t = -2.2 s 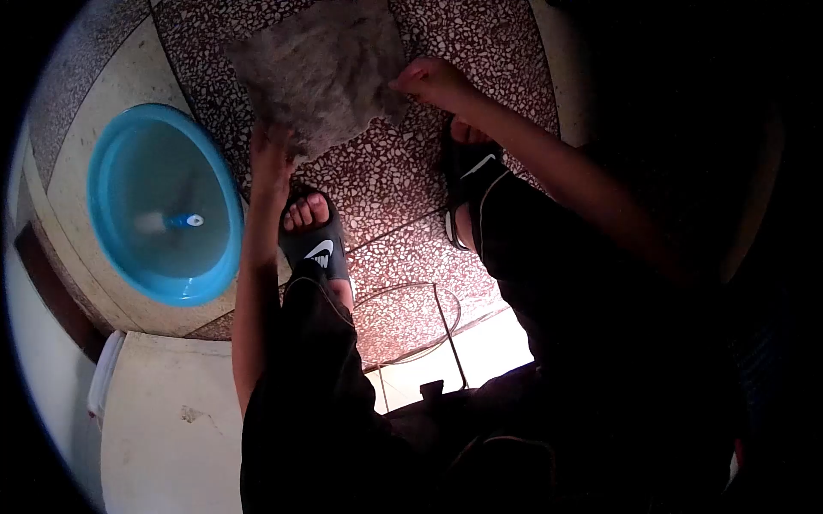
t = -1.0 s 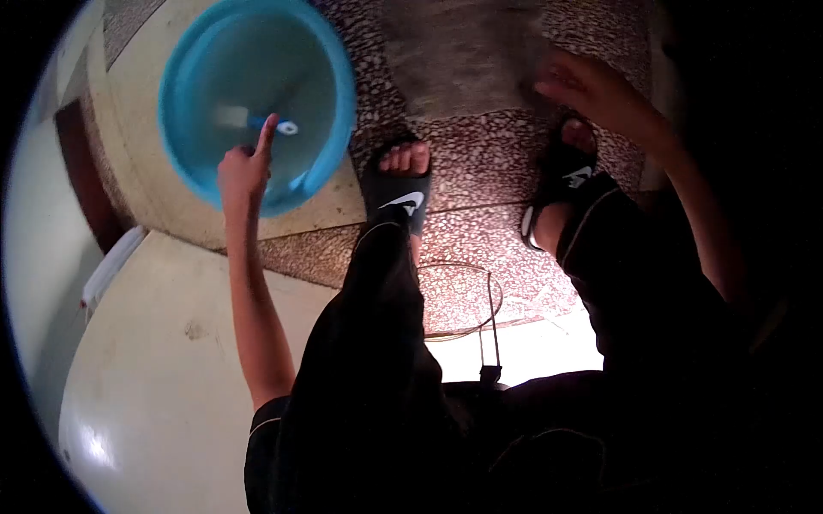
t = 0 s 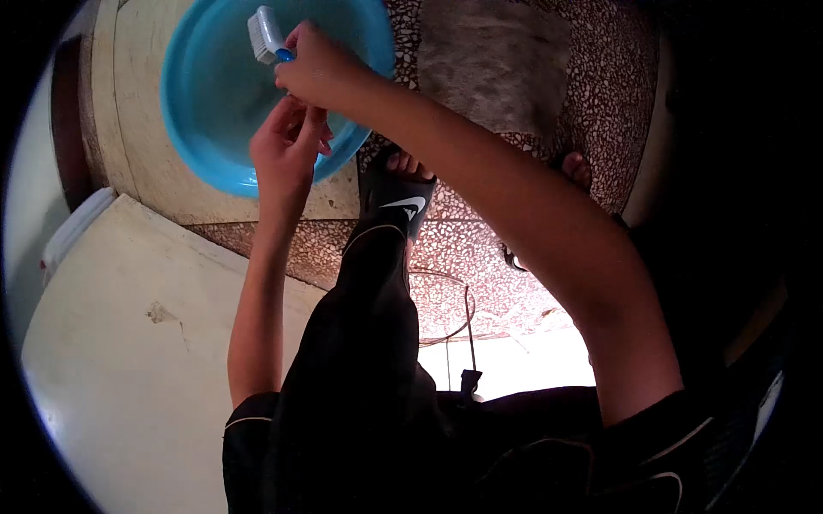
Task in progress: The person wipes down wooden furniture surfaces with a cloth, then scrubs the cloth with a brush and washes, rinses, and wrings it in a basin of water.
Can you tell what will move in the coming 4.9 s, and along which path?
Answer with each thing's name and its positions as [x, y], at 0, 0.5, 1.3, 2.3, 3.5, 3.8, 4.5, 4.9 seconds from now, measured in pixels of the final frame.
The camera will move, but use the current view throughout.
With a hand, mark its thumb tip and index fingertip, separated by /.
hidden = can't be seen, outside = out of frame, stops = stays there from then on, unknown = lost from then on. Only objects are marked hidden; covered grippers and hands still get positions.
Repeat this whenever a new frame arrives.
blue and white scrub brush: [275, 46] [294, 81] [292, 81] [239, 66] [313, 31] [512, 61] [569, 56] [532, 45]
left hand: [317, 101]/[324, 104] [264, 95]/[237, 74] [240, 98]/[247, 80] [193, 88]/[206, 67] [217, 123]/[214, 110] [500, 118]/[498, 66] [490, 113]/[477, 25] [493, 113]/[474, 24]
right hand: [271, 68]/[293, 48] [309, 94]/[298, 87] [302, 102]/[292, 77] [257, 72]/[249, 54] [333, 52]/[342, 24] [513, 79]/[520, 62] [554, 68]/[567, 65] [549, 62]/[554, 61]

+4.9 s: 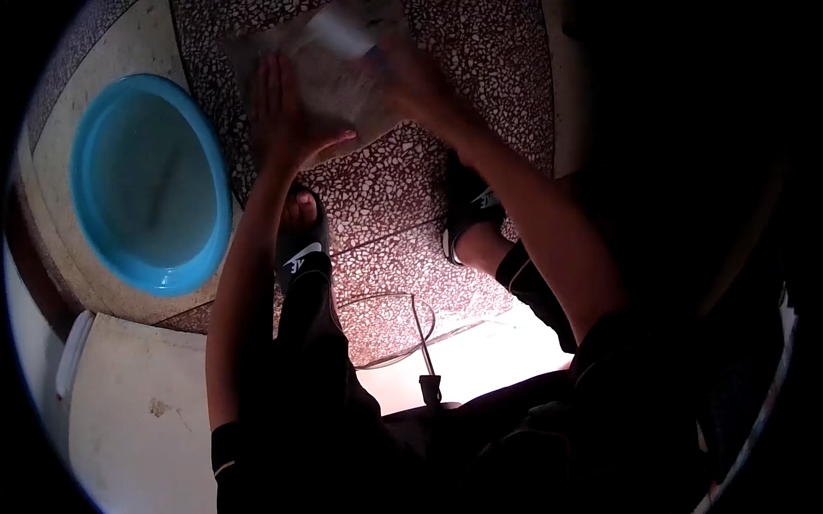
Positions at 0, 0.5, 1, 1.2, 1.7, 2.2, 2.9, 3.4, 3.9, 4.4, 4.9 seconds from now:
gray-brown cleaning cloth: [331, 80] [333, 85] [324, 84] [317, 91] [327, 59] [318, 79] [316, 82] [322, 61] [329, 72] [351, 59] [333, 53]
blue and white scrub brush: [360, 44] [405, 29] [374, 41] [342, 54] [316, 79] [326, 54] [383, 59] [346, 90] [438, 71] outside [377, 35]
left hand: [350, 132]/[287, 58] [345, 138]/[285, 62] [345, 132]/[281, 56] [345, 136]/[281, 61] [338, 136]/[276, 68] [342, 136]/[274, 60] [345, 133]/[275, 59] [343, 130]/[276, 57] [311, 83]/[270, 45] [302, 86]/[285, 76] [361, 117]/[301, 54]
right hand: [381, 53]/[394, 46] [374, 61]/[381, 54] [364, 64]/[374, 50] [361, 42]/[376, 36] [313, 95]/[331, 100] [349, 13]/[371, 20] [385, 75]/[411, 83] [350, 97]/[374, 91] [411, 91]/[430, 97] outside [393, 47]/[401, 47]

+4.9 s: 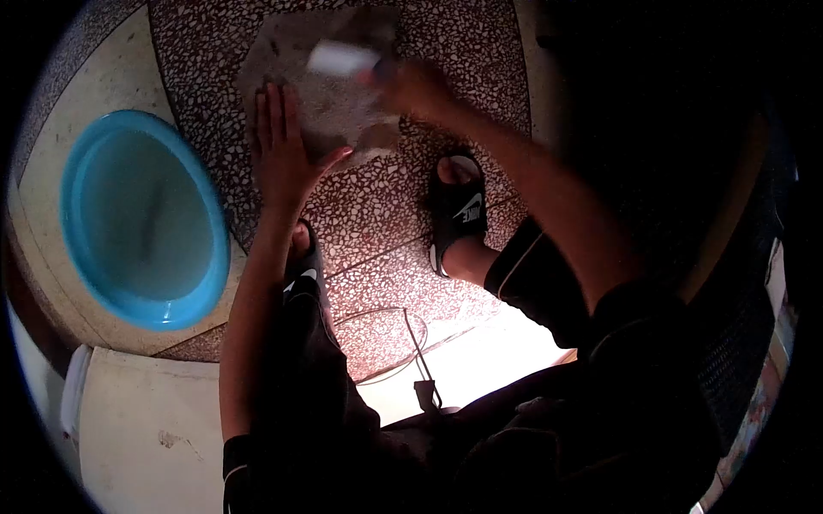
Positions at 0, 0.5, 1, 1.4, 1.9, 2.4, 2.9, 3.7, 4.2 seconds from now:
gray-brown cleaning cloth: [324, 87] [330, 84] [319, 95] [362, 96] [367, 94] [362, 99] [367, 101] [335, 32] [334, 86]
blue and white scrub brush: [363, 64] [459, 20] [405, 103] [456, 32] [491, 39] [380, 92] [434, 131] [533, 36] [390, 93]
left hand: [351, 148]/[293, 87] [353, 150]/[291, 86] [266, 113]/[259, 112] [355, 234]/[343, 228] [363, 153]/[325, 99] [365, 158]/[323, 99] [365, 163]/[326, 101] [245, 29]/[250, 6] [332, 180]/[328, 145]
right hand: [379, 77]/[385, 75] [427, 34]/[432, 47] [380, 130]/[394, 131] [429, 37]/[443, 33] [440, 64]/[448, 75] [400, 92]/[410, 92] [430, 148]/[436, 152] [504, 8]/outside [393, 112]/[401, 121]

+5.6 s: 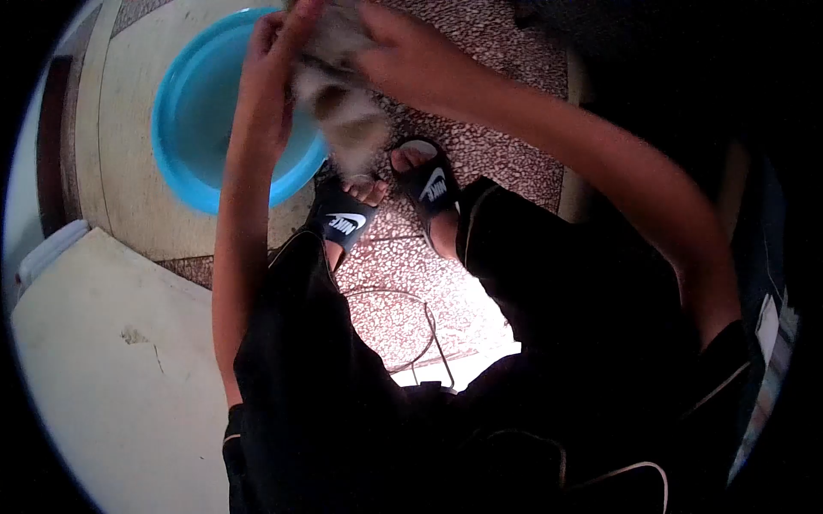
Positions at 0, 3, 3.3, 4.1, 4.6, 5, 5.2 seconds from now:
gray-brown cleaning cloth: [339, 84] hidden hidden [262, 70] [320, 78] [341, 77] [355, 99]

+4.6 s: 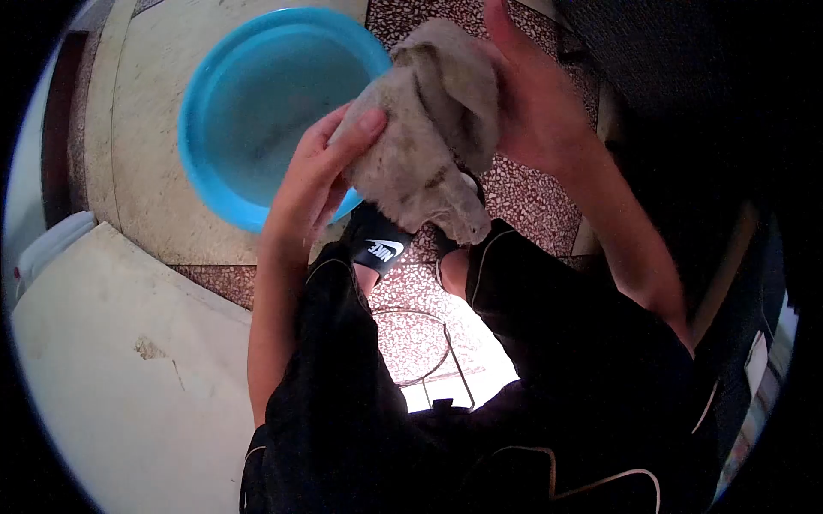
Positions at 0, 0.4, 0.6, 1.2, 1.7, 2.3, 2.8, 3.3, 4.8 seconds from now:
gray-brown cleaning cloth: [422, 131] [427, 123] [431, 147] [422, 129] [433, 147] [399, 158] [411, 158] [424, 166] [420, 133]
left hand: [347, 105]/[391, 95] [339, 104]/[328, 73] [350, 124]/[361, 112] [319, 144]/[316, 117] [356, 167]/[341, 119] [343, 153]/[347, 142] [333, 172]/[328, 151] [246, 166]/[270, 133] [398, 122]/[420, 120]
right hand: [470, 30]/[405, 66] [533, 75]/[509, 53] [572, 115]/[498, 102] [528, 129]/[507, 110] [576, 132]/[547, 109] [499, 149]/[476, 141] [507, 141]/[486, 130] [580, 153]/[555, 140] [444, 217]/[423, 193]

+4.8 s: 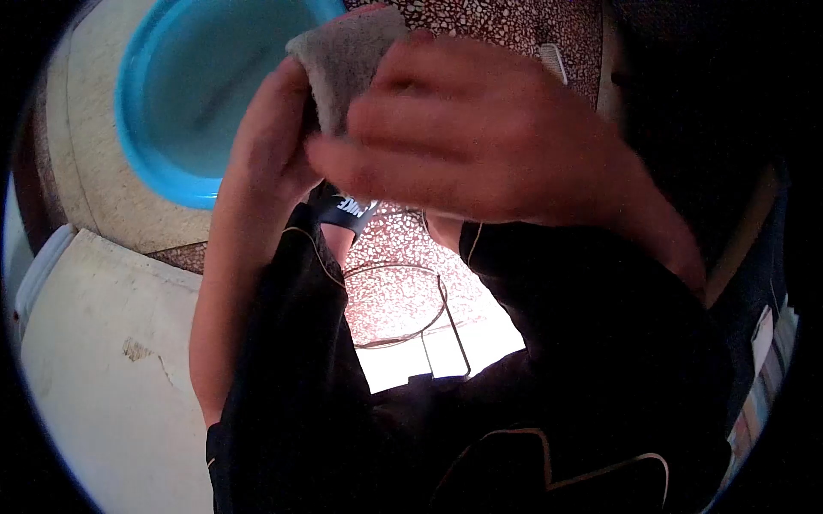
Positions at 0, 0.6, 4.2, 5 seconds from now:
gray-brown cleaning cloth: [345, 62] [321, 72] hidden [197, 95]
left hand: [322, 54]/[359, 47] [242, 29]/[274, 6] unknown
right hand: [387, 174]/[334, 148] [334, 96]/outside unknown

